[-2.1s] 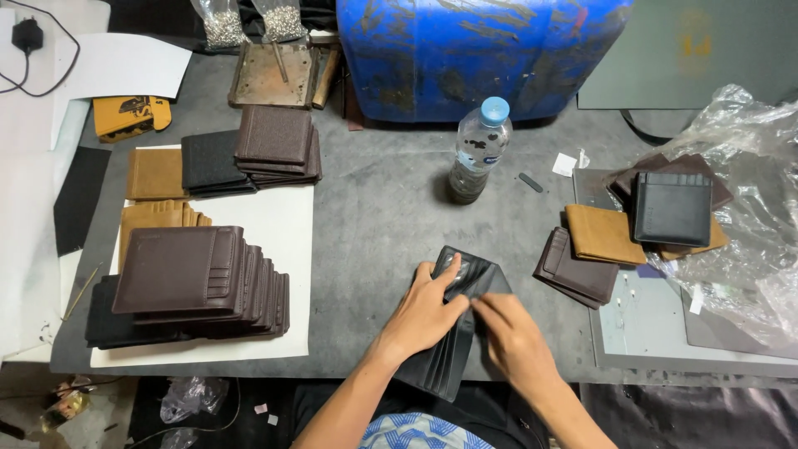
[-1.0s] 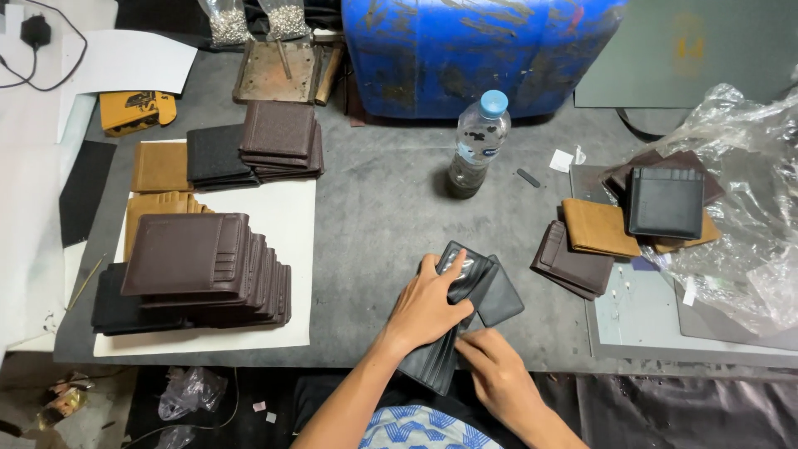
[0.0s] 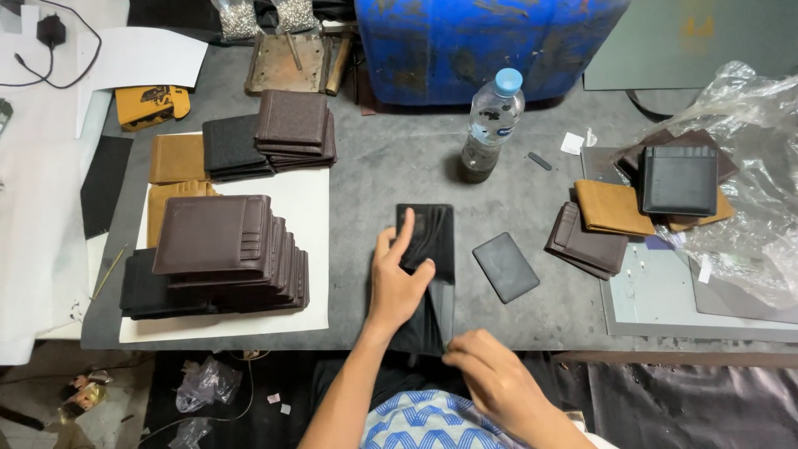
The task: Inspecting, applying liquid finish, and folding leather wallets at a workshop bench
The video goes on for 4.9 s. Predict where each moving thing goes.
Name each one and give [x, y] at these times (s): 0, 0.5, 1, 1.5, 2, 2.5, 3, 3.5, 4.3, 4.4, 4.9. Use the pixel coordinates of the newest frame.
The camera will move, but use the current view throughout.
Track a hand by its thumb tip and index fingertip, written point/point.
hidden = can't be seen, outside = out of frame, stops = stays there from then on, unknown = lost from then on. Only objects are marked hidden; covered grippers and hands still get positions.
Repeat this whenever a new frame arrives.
black leather bifold wallet: [426, 281] [424, 281] [425, 279] [428, 281] [417, 261] [403, 274] [414, 249] [410, 244] stops
black card holder insert: [505, 267] [505, 267] [505, 267] [505, 267] [505, 267] [508, 264] [519, 259] [472, 279] [415, 281] [413, 283] [389, 286]
small stained rag: hidden hidden hidden hidden [444, 319] [495, 310] [545, 301] [497, 298] [415, 293] [409, 301] hidden
left hand: [427, 261]/[409, 210] [418, 250]/[398, 214] [432, 263]/[386, 220] [427, 277]/[393, 221] [403, 259]/[432, 239] [369, 250]/[439, 246] [379, 242]/[406, 227] [385, 285]/[403, 281] [375, 267]/[420, 244] [373, 270]/[423, 244] [336, 267]/[377, 238]
right hand: [461, 359]/[449, 358] [460, 300]/[465, 315] [449, 289]/[453, 304] [457, 289]/[457, 305] [420, 318]/[437, 308] [541, 282]/[530, 279] [532, 278]/[532, 278] [491, 298]/[485, 300] [427, 315]/[412, 304] [422, 319]/[406, 310] [459, 321]/[446, 318]

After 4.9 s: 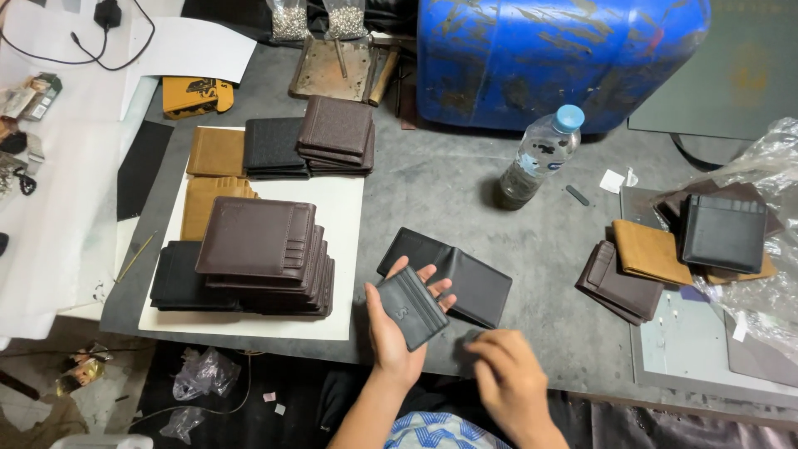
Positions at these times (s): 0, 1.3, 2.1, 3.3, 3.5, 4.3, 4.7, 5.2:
black leather bifold wallet: [449, 274] [423, 268] [431, 297] [448, 310] [438, 316] [176, 351] [155, 272] [172, 266]
black card holder insert: [411, 307] [487, 291] [465, 323] hidden hidden hidden hidden hidden
left hand: [365, 284]/[407, 258] [420, 297]/[417, 302] [386, 286]/[439, 260] [431, 310]/[361, 272] [418, 331]/[400, 303] [164, 379]/[148, 359] [149, 289]/[139, 271] [161, 282]/[144, 278]
right hand: [483, 354]/[470, 348] [501, 301]/[519, 284] [461, 320]/[474, 298] [463, 322]/[462, 302] [458, 324]/[463, 304] [255, 388]/[261, 334] [228, 387]/[229, 326] [342, 343]/[346, 314]

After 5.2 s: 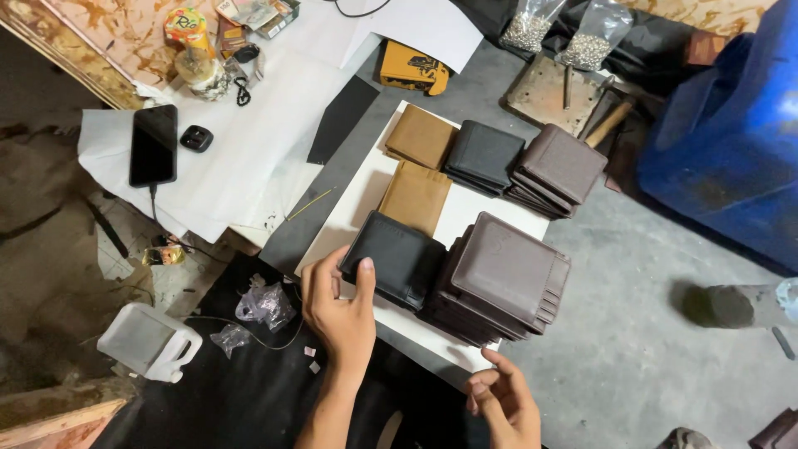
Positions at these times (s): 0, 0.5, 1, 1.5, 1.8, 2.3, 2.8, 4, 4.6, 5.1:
small stained rag: [686, 440] [686, 440] [686, 440] [686, 440] [686, 440] [686, 440] hidden [670, 444] [634, 428] [675, 426]
dark brown leather bifold wallet: [778, 433] [778, 433] [778, 433] [778, 433] [778, 433] [778, 433] outside [590, 376] [593, 394] [593, 411]
tall stack of dark brown wallets: [503, 278] [494, 278] [471, 280] [431, 267] stops
left hand: [362, 261]/[347, 249] [357, 260]/[356, 232] [353, 256]/[356, 236] [389, 355]/[368, 328] [564, 426]/[570, 426] outside/[716, 446] outside/[777, 432] [594, 351]/[627, 340] [603, 383]/[625, 361] [596, 385]/[637, 377]
right hand: [477, 382]/[483, 352] [558, 306]/[570, 246] [532, 311]/[542, 250] [554, 348]/[568, 300] [613, 424]/[607, 407] outside outside outside outside/[645, 425] [674, 444]/[675, 426]

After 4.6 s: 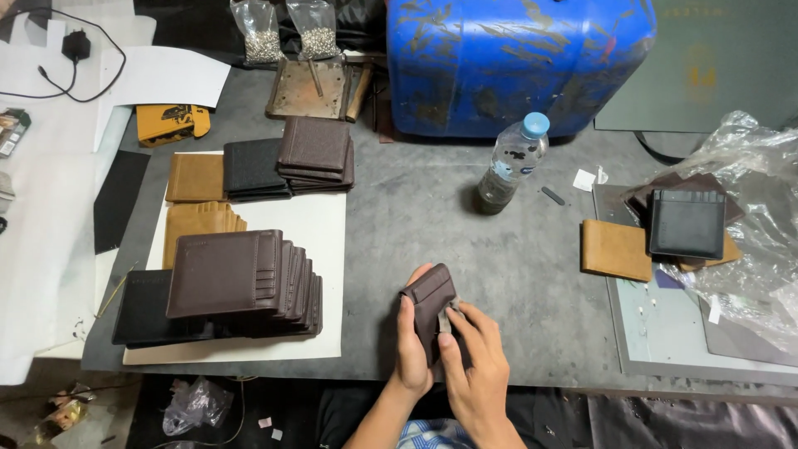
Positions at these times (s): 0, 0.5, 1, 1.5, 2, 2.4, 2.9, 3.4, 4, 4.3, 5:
small stained rag: [446, 318] [478, 298] [428, 318] [417, 334] [452, 300] [475, 297] hidden hidden hidden [532, 324] [456, 376]
dark brown leather bifold wallet: [431, 309] [439, 323] [429, 305] [418, 306] [402, 302] [418, 315] [430, 337] [437, 342] [419, 337] [409, 316] [422, 315]
dark brown card holder insert: hidden hidden hidden hidden hidden hidden [439, 309] [460, 310] [531, 272] [530, 263] [530, 263]
left hand: [404, 296]/[431, 269] [406, 301]/[445, 276] [398, 295]/[434, 277] [378, 288]/[421, 269] [360, 281]/[403, 254] [378, 291]/[421, 266] [415, 304]/[453, 292] [425, 305]/[463, 326] [390, 312]/[441, 295] [367, 300]/[415, 271] [380, 290]/[414, 268]
right hand: [446, 338]/[449, 311] [478, 312]/[467, 298] [439, 341]/[421, 322] [430, 361]/[408, 342] [459, 321]/[444, 300] [493, 313]/[472, 300] [451, 320]/[450, 301] [468, 304]/[465, 301] [559, 276]/[570, 261] [533, 318]/[536, 293] [435, 367]/[432, 333]

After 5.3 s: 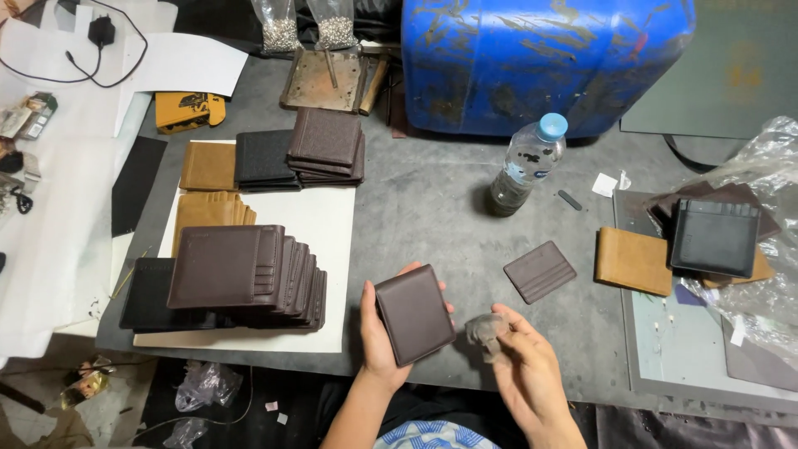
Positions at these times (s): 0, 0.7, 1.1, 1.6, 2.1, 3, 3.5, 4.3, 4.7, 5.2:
small stained rag: [486, 333] [496, 251] [583, 176] [564, 109] [643, 241] [676, 189] [572, 77] [472, 266] [467, 268] [471, 276]
dark brown leather bifold wallet: [415, 314] [454, 265] [456, 235] [446, 254] [458, 319] [454, 311] [431, 279] [440, 267] [440, 267] [442, 275]
clear plastic bottle with blue cap: [527, 165] [527, 165] [527, 165] [527, 161] [526, 222] [563, 192] [534, 143] [527, 151] stops
left hand: [370, 280]/[420, 264] [422, 231]/[461, 218] [423, 201]/[461, 187] [412, 221]/[450, 205] [431, 287]/[464, 273] [428, 277]/[459, 267] [391, 247]/[435, 231] [474, 338]/[499, 344] unknown
right hand: [500, 328]/[497, 309] [499, 253]/[513, 222] [597, 185]/[592, 166] [547, 132]/[559, 116] [635, 231]/[641, 226] [651, 189]/[674, 184] [565, 99]/[567, 85] [477, 250]/[469, 243] [472, 260]/[469, 248] [483, 268]/[481, 255]

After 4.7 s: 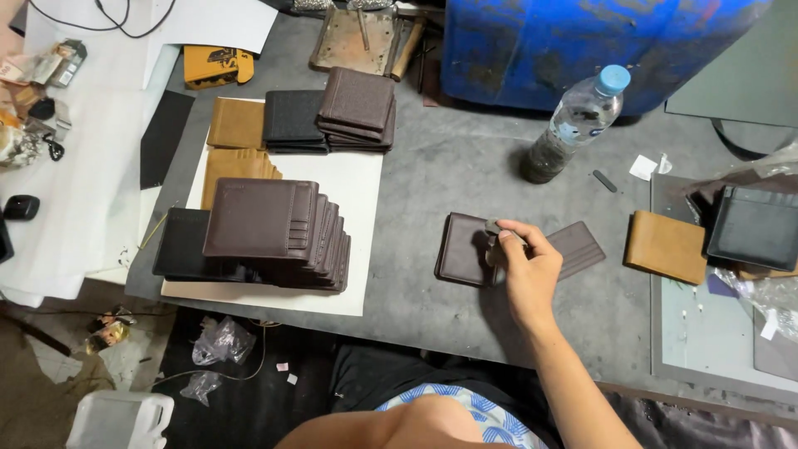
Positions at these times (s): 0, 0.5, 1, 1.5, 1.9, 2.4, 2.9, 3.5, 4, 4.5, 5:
small stained rag: [495, 246] [498, 254] [485, 271] [465, 292] [455, 309] [474, 288] [456, 294] [478, 295] [447, 294] [475, 288] [439, 293]
dark brown leather bifold wallet: [465, 248] [468, 251] [459, 277] [447, 274] [440, 273] [443, 282] [446, 282] [450, 297] [461, 284] [454, 310] [454, 280]
right hand: [501, 238]/[499, 225] [511, 247]/[510, 234] [503, 262]/[497, 247] [464, 309]/[460, 289] [464, 321]/[460, 302] [478, 302]/[475, 286] [465, 304]/[462, 283] [486, 286]/[482, 267] [461, 304]/[455, 286] [487, 278]/[472, 265] [453, 315]/[437, 296]

